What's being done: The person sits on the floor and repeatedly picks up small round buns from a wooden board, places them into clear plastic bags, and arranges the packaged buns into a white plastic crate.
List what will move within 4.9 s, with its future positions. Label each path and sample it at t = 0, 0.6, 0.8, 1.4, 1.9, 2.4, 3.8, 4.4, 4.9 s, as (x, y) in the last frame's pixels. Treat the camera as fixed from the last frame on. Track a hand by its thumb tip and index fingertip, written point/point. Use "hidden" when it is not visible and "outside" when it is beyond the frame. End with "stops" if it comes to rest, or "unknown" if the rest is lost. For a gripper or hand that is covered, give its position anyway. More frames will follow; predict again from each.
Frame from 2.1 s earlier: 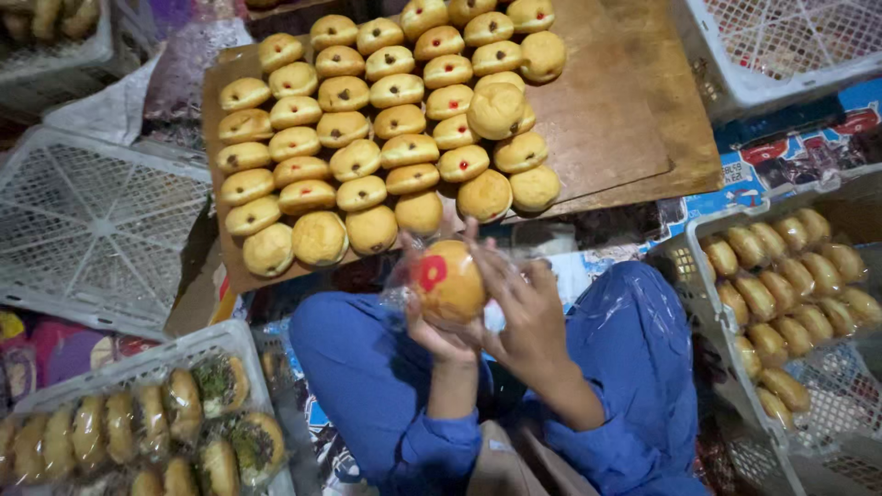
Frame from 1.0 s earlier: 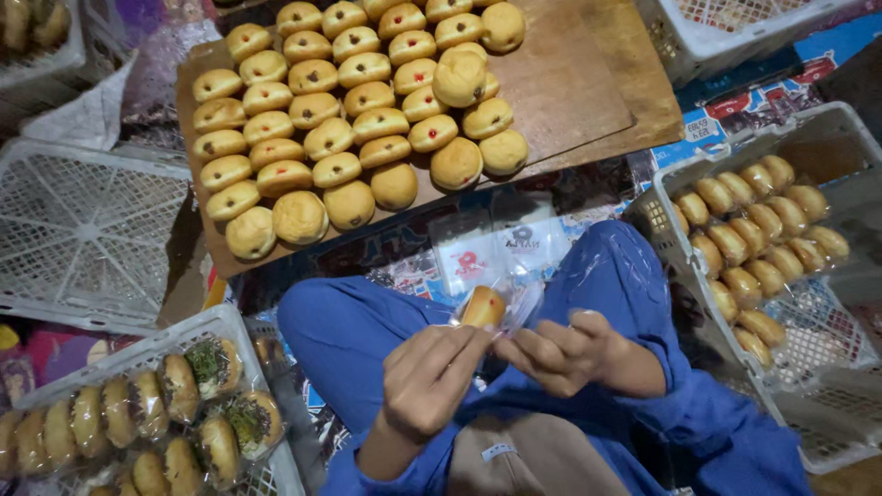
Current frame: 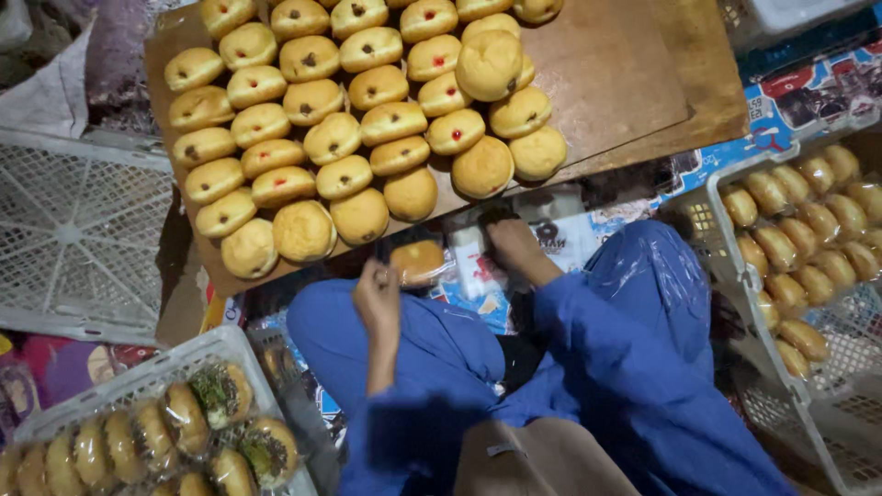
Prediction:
round golden bun: (537, 6) (537, 6) (537, 6) outside (521, 274) (507, 321) (396, 328) (409, 249) (409, 248)
clear plastic bag with red logo: (478, 262) (473, 247) (510, 239) (413, 250) (417, 248) (466, 327) (396, 328) (409, 249) (407, 250)
left hand: (391, 270)/(387, 279) (463, 246)/(442, 230) (532, 272)/(535, 252) (371, 251)/(385, 240) (374, 245)/(397, 215) (459, 341)/(419, 280) (368, 333)/(366, 341) (384, 251)/(374, 245) (532, 283)/(534, 257)
right hand: (484, 251)/(491, 236) (484, 250)/(489, 245) (523, 270)/(514, 243) (532, 24)/outside (531, 304)/(549, 249) (503, 325)/(498, 309) (434, 320)/(436, 337) (483, 247)/(486, 243) (512, 286)/(501, 262)

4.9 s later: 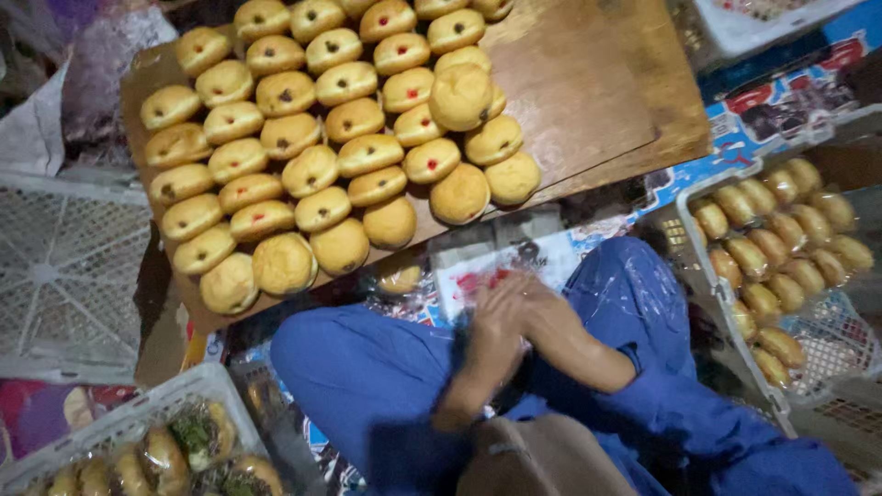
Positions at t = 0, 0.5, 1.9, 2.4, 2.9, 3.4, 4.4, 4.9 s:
round golden bun: (398, 277) (398, 277) (398, 277) (398, 277) (398, 277) (398, 277) (398, 277) (417, 291)
golden bun with red filling: (492, 4) (492, 4) (541, 419) (487, 395) (368, 376) (400, 408) (369, 358) (412, 275)
clear plastic bag with red logo: (398, 277) (398, 277) (398, 277) (398, 277) (398, 277) (398, 277) (398, 277) (419, 291)
clear plastic bag with red logo: (485, 285) (359, 281) (548, 425) (508, 407) (371, 377) (398, 398) (368, 357) (412, 275)
left hand: (526, 309)/(527, 283) (318, 273)/(330, 262) (525, 395)/(509, 381) (478, 445)/(477, 442) (312, 384)/(308, 383) (341, 367)/(342, 370) (331, 371)/(336, 382) (388, 257)/(377, 268)
right hand: (506, 311)/(495, 287) (527, 35)/(525, 4) (568, 384)/(556, 364) (551, 355)/(541, 337) (467, 291)/(460, 286) (461, 361)/(477, 355) (404, 349)/(411, 355) (404, 271)/(443, 253)

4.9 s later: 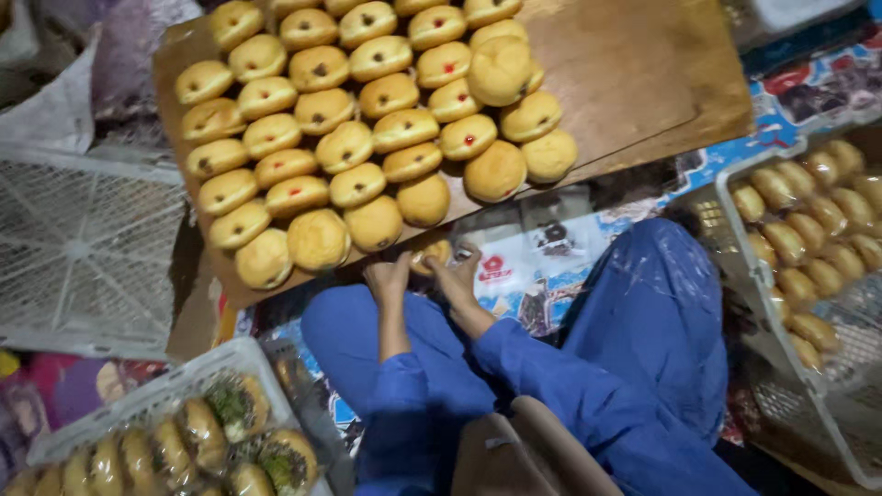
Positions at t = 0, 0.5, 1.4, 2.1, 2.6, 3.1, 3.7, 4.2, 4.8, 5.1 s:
golden bun with red filling: hidden (459, 299) outside outside (874, 333) (874, 333) (874, 333) (874, 333) hidden hidden
round golden bun: (442, 271) (462, 286) outside outside outside outside outside outside hidden hidden
golden bun with red filling: (433, 256) (475, 274) outside outside outside outside hidden hidden hidden hidden
clear plastic bag with red logo: hidden (470, 300) outside outside outside outside hidden hidden hidden hidden
clear plastic bag with red logo: (444, 271) (467, 286) outside outside outside outside hidden hidden hidden hidden
clear plastic bag with red logo: (433, 256) (475, 274) outside outside outside outside hidden hidden hidden hidden
clear plastic bag with red logo: (495, 265) (495, 265) (495, 265) (495, 265) (495, 265) (495, 265) (495, 265) (483, 260) (417, 258) (396, 261)
left hand: (408, 238)/(396, 249) (452, 296)/(440, 258) (539, 303)/(549, 293) (534, 301)/(544, 297) (525, 307)/(534, 305) (529, 313)/(540, 311) (504, 313)/(487, 274) (473, 262)/(447, 248) (388, 247)/(402, 244) (349, 239)/(370, 211)
right hand: (425, 252)/(463, 235) (455, 326)/(476, 255) (869, 333)/outside (881, 359)/outside outside/(867, 346) outside (510, 268)/(503, 248) (497, 269)/(497, 261) (531, 178)/(520, 154) outside

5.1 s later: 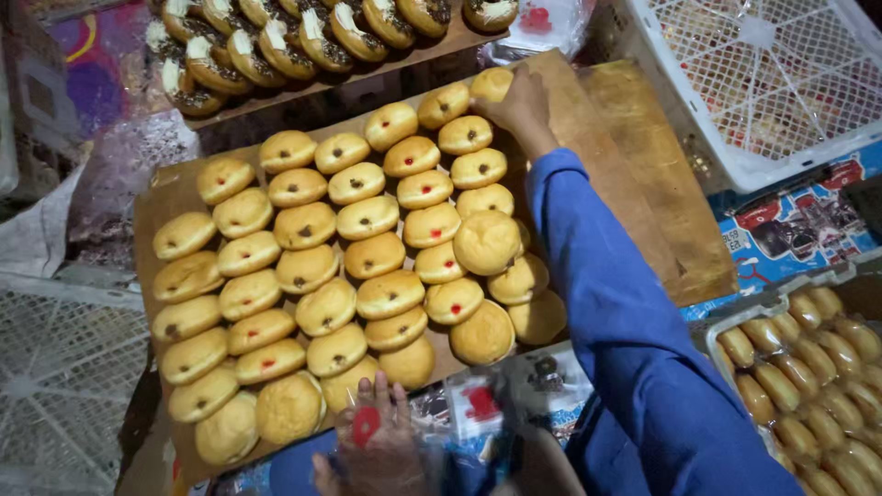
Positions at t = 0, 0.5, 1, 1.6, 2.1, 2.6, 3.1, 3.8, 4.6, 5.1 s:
golden bun with red filling: (493, 88) (539, 263) (431, 435) outside outside (393, 474) (660, 445) outside outside hidden
clear plastic bag with red logo: (369, 424) (392, 352) (425, 435) outside outside (398, 468) (660, 445) outside outside hidden
clear plastic bag with dark logo: hidden hidden hidden hidden (549, 379) (549, 379) (549, 379) (549, 379) (565, 406) (351, 400)
left hand: (319, 419)/(344, 385) (335, 386)/(387, 328) outside/(402, 438) outside outside outside outside outside/(488, 491) (585, 435)/(591, 408) (312, 413)/(323, 395)
right hand: (471, 94)/(517, 60) (560, 293)/(552, 253) outside outside outside/(545, 491) (426, 458)/(430, 458) (669, 483)/(676, 436) (725, 441)/(719, 425) (590, 446)/(575, 423) (464, 307)/(516, 260)

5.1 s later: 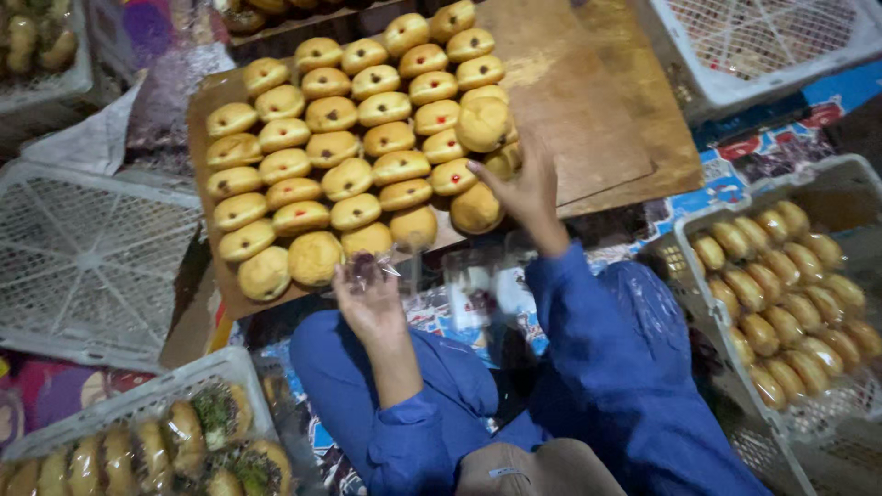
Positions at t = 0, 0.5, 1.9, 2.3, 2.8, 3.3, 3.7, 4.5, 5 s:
golden bun with chocolate filling: (482, 123) (439, 305) (530, 394) (481, 375) (411, 353) (422, 302) hidden hidden (422, 287)
golden bun with chocolate filling: (530, 204) (530, 204) (530, 204) (530, 204) (530, 204) (530, 204) (530, 204) (528, 207) (461, 321)
clear plastic bag with dark logo: (369, 274) (399, 290) (526, 384) (484, 367) (410, 344) (422, 302) hidden hidden (422, 287)
clear plastic bag with dark logo: hidden hidden hidden (541, 295) (541, 295) (544, 288) (546, 284) (419, 294) (456, 317)
left hand: (338, 268)/(346, 258) (367, 297)/(382, 266) (492, 375)/(487, 366) (484, 410)/(482, 396) (369, 344)/(368, 349) (397, 305)/(392, 312) (455, 295)/(437, 280) (383, 287)/(399, 282) (426, 321)/(442, 276)
right hand: (468, 172)/(514, 129) (447, 340)/(477, 259) (552, 354)/(525, 311) (542, 363)/(538, 340) (437, 342)/(446, 341) (548, 262)/(552, 261) (555, 272)/(553, 268) (521, 229)/(560, 194) (485, 358)/(491, 310)

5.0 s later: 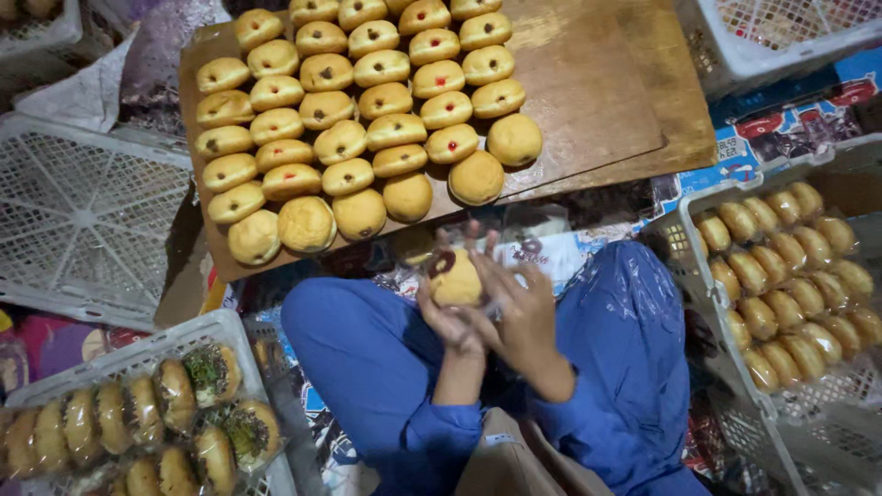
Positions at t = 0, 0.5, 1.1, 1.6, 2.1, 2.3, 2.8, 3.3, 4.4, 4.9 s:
golden bun with chocolate filling: (455, 278) (520, 369) (463, 358) (400, 325) (408, 290) (410, 277) (417, 248) stops
golden bun with chocolate filling: (514, 139) (514, 139) (514, 139) (514, 139) (514, 139) (514, 139) (514, 139) (523, 129) (501, 311) (493, 326)
clear plastic bag with dark logo: (448, 271) (522, 361) (473, 356) (401, 324) (408, 288) (411, 276) (417, 248) stops
clear plastic bag with dark logo: (535, 252) (535, 252) (535, 252) (535, 252) (535, 252) (535, 252) (546, 247) (397, 250) (497, 309) (496, 321)
left hand: (420, 277)/(438, 233) (508, 333)/(507, 321) (453, 387)/(449, 373) (372, 328)/(370, 335) (391, 253)/(385, 261) (427, 249)/(415, 241) (566, 310)/(563, 277) (346, 250)/(373, 237) (490, 341)/(485, 335) (495, 354)/(492, 336)
right hand: (476, 316)/(485, 268) (545, 331)/(531, 310) (575, 310)/(574, 302) (427, 322)/(429, 333) (537, 221)/(534, 205) (542, 234)/(535, 223) (540, 288)/(564, 226) (518, 159)/(546, 131) (517, 353)/(509, 340) (515, 369)/(512, 354)

